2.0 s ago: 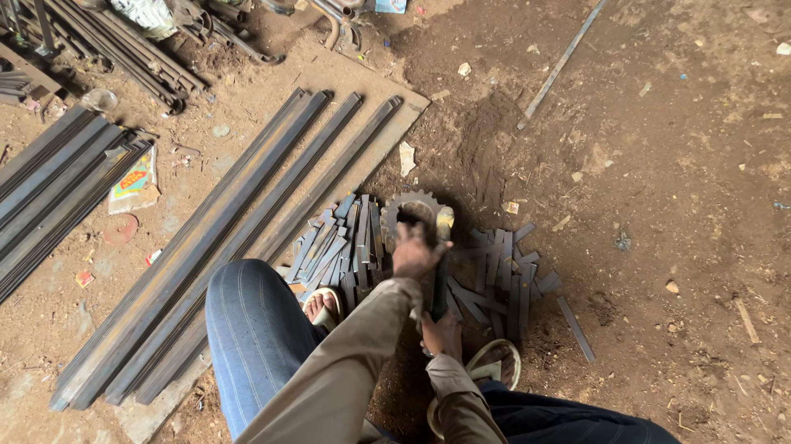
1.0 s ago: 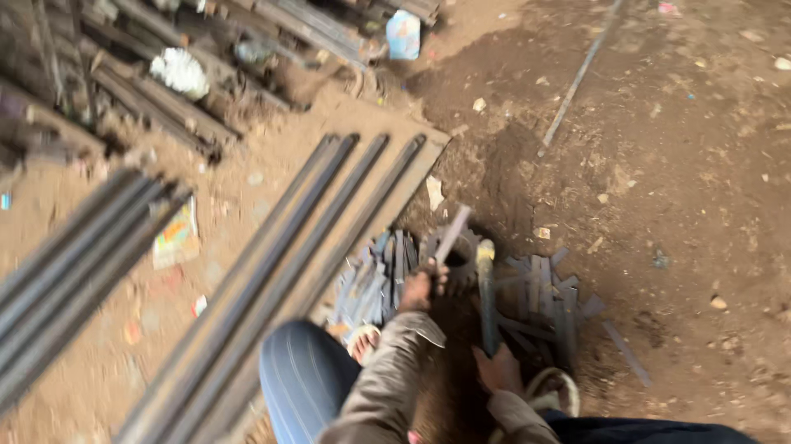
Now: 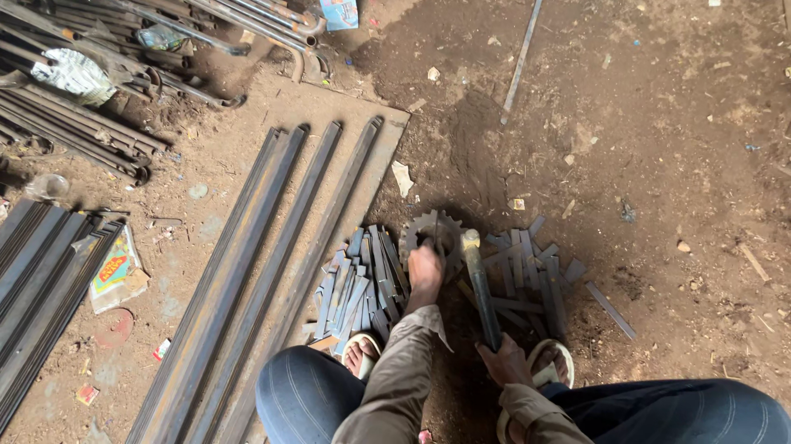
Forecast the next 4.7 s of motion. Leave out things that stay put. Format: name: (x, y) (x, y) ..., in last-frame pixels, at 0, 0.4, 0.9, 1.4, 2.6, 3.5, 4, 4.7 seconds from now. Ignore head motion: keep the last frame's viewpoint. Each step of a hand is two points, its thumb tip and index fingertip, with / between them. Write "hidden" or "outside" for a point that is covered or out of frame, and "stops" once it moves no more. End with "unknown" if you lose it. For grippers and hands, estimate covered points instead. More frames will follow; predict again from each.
ball-peen hammer: (480, 284) (477, 282) (482, 286) (474, 277) (496, 237) (470, 251) (480, 280) (476, 279)
left hand: (439, 251)/(435, 249) (441, 252)/(439, 243) (434, 268)/(424, 265) (436, 265)/(403, 269) (436, 276)/(429, 284) (428, 274)/(419, 283) (432, 267)/(423, 273) (427, 241)/(438, 250)
right hand: (478, 345)/(492, 348) (475, 344)/(490, 343) (477, 346)/(490, 346) (475, 343)/(483, 339) (483, 314)/(489, 303) (475, 315)/(481, 310) (490, 344)/(485, 327) (478, 339)/(495, 340)

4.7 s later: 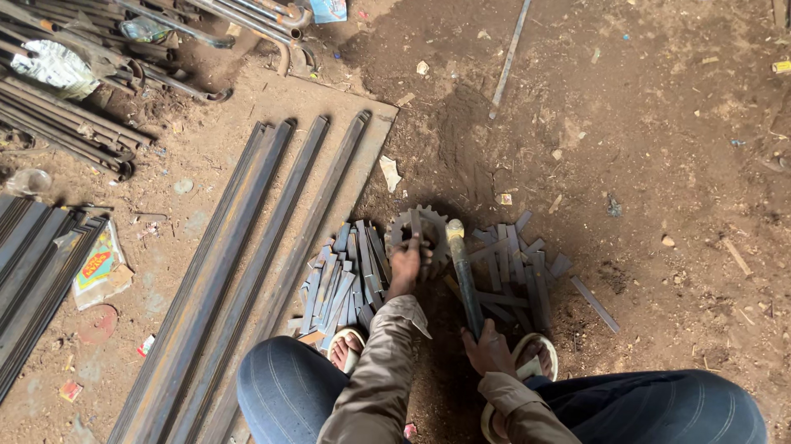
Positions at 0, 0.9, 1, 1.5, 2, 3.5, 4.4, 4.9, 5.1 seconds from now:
left hand: (415, 234)/(427, 244) (388, 304)/(379, 317) (391, 295)/(382, 303) (385, 275)/(389, 282) (361, 258)/(358, 268) (430, 255)/(426, 256) (433, 264)/(387, 265) (438, 265)/(402, 251) (425, 270)/(420, 260)
right hand: (465, 332)/(482, 333) (470, 347)/(465, 336) (470, 347)/(464, 335) (461, 349)/(476, 347) (453, 344)/(469, 344) (462, 332)/(477, 333) (462, 329)/(473, 328) (472, 332)/(483, 330) (473, 334)/(485, 331)

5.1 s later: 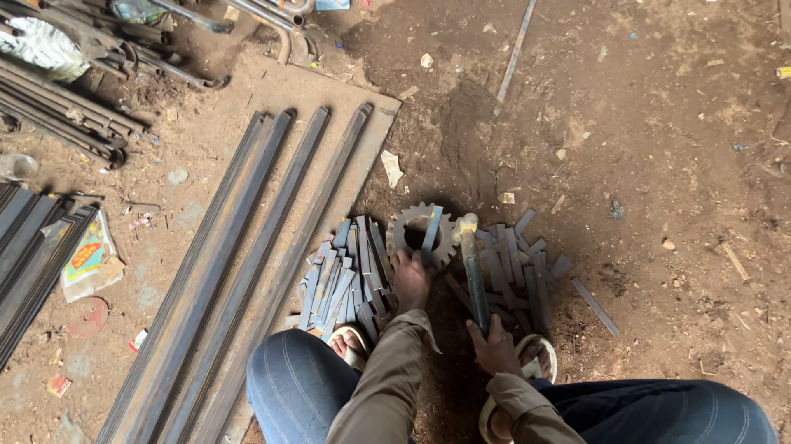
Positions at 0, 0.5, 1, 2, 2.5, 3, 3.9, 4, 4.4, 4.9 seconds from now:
ball-peen hammer: (472, 268) (470, 267) (470, 269) (509, 249) (514, 234) (457, 250) (472, 264) (471, 261) (464, 262) (463, 266)
short flat bluish metal strip: (431, 233) (433, 234) (425, 233) (436, 224) (429, 229) (425, 227) (420, 223) (420, 223) (422, 224) (414, 220)
left hand: (423, 261)/(418, 251) (431, 250)/(435, 248) (433, 231)/(438, 231) (422, 246)/(419, 253) (419, 253)/(413, 263) (415, 252)/(411, 257) (425, 225)/(422, 232) (423, 241)/(418, 249) (423, 253)/(412, 241) (412, 219)/(420, 231)
right hand: (469, 325)/(481, 323) (465, 324)/(477, 324) (466, 328)/(480, 324) (475, 319)/(488, 300) (495, 310)/(505, 302) (463, 312)/(473, 302) (475, 327)/(490, 316) (473, 324)/(486, 314) (469, 326)/(486, 314) (466, 332)/(487, 314)

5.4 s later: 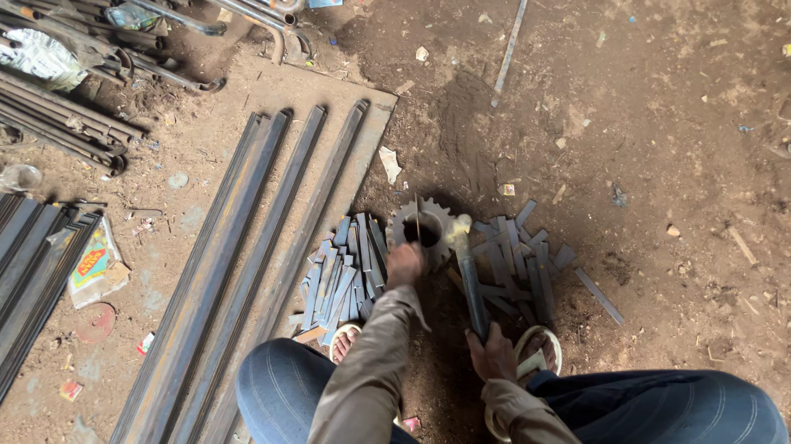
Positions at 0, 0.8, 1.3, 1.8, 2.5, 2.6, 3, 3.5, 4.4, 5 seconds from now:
ball-peen hammer: (470, 270) (467, 245) (463, 260) (446, 297) (449, 286) (448, 289) (448, 283) (444, 285) (448, 291) (475, 255)
short flat bluish metal strip: (418, 222) (428, 235) (418, 231) (458, 244) (517, 264) (517, 264) (517, 264) (517, 264) (517, 264) hidden
left hand: (417, 242)/(409, 251) (425, 262)/(422, 265) (433, 264)/(425, 268) (449, 231)/(439, 226) (395, 281)/(385, 280) (396, 274)/(387, 274) (391, 264)/(386, 264) (373, 241)/(377, 249) (396, 259)/(399, 275) (405, 268)/(414, 290)
right hand: (468, 334)/(479, 333) (471, 311)/(482, 301) (472, 322)/(486, 317) (450, 336)/(469, 328) (465, 347)/(470, 311) (465, 352)/(471, 317) (467, 346)/(463, 314) (465, 349)/(469, 313) (461, 354)/(475, 326) (458, 324)/(469, 303)

